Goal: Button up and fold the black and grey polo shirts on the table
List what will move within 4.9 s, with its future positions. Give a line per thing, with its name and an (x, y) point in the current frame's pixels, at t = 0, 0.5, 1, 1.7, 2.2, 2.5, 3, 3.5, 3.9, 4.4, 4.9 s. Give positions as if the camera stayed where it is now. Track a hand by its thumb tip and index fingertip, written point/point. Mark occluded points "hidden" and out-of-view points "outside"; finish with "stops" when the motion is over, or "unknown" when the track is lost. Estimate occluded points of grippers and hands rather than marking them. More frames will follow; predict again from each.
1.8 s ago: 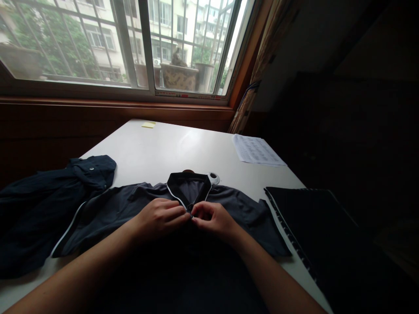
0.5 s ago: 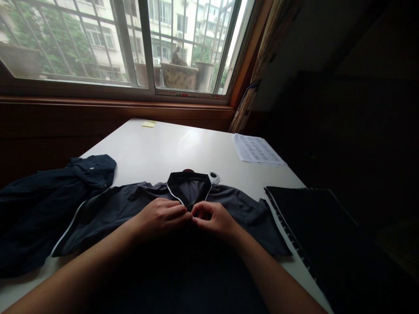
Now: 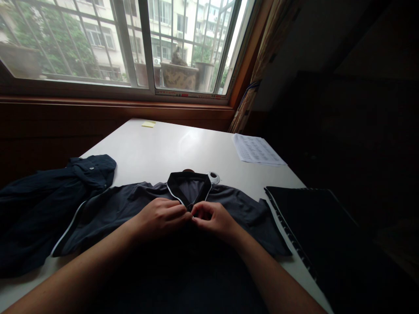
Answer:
left hand: (186, 220)/(190, 217) (186, 220)/(190, 217) (186, 220)/(189, 218) (185, 220)/(187, 219) (184, 222)/(185, 221) (180, 218)/(181, 220) (181, 222)/(189, 220) (180, 213)/(185, 213) (180, 210)/(186, 207) (180, 207)/(190, 199) (180, 199)/(187, 191)
right hand: (191, 221)/(190, 217) (191, 222)/(191, 217) (191, 222)/(191, 217) (191, 221)/(191, 217) (191, 219)/(190, 215) (193, 214)/(190, 212) (191, 218)/(191, 207) (198, 208)/(195, 192) (200, 207)/(193, 200) (204, 204)/(199, 201) (203, 205)/(196, 200)

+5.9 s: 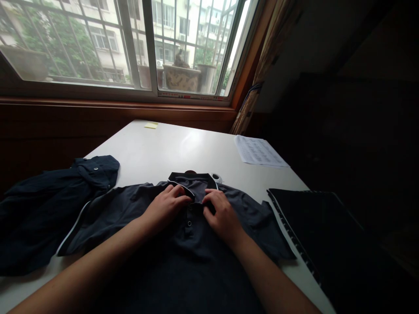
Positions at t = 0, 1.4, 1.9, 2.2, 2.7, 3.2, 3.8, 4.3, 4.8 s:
left hand: (186, 205)/(192, 201) (189, 203)/(191, 202) (191, 206)/(193, 205) (191, 207)/(193, 206) (193, 210)/(195, 210) (192, 209)/(194, 207) stops
right hand: (207, 207)/(202, 205) (198, 211)/(191, 207) (200, 205)/(195, 207) (201, 205)/(196, 208) (200, 206)/(198, 211) (201, 206)/(199, 208) (198, 206)/(195, 205) stops

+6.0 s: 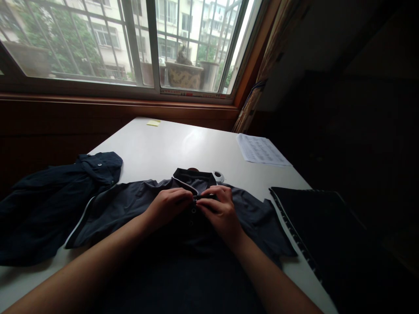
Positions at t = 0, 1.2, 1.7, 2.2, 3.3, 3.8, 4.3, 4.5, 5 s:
left hand: (191, 200)/(193, 201) (193, 207)/(198, 204) (192, 205)/(197, 207) (190, 203)/(197, 204) (188, 198)/(189, 196) (183, 193)/(191, 181) (176, 188)/(178, 191) (177, 193)/(180, 194) (185, 196)/(188, 194)
right hand: (201, 204)/(196, 203) (199, 206)/(198, 202) (198, 207)/(198, 203) (201, 204)/(200, 202) (205, 202)/(199, 196) (210, 201)/(203, 196) (213, 201)/(212, 201) (216, 203)/(210, 201) (213, 199)/(212, 199)

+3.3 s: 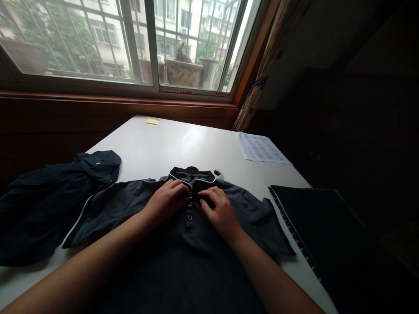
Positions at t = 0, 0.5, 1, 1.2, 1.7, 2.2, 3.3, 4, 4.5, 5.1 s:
left hand: (187, 197)/(188, 194) (182, 192)/(190, 180) (175, 187)/(177, 190) (177, 192)/(180, 193) (184, 194)/(187, 193) (187, 198)/(192, 188) (184, 194)/(184, 178) (179, 191)/(181, 179) (177, 189)/(176, 173) unknown
right hand: (204, 200)/(198, 194) (209, 200)/(203, 195) (212, 199)/(211, 200) (216, 202)/(209, 200) (212, 198)/(211, 198) (209, 191)/(205, 194) (203, 200)/(200, 188) stops

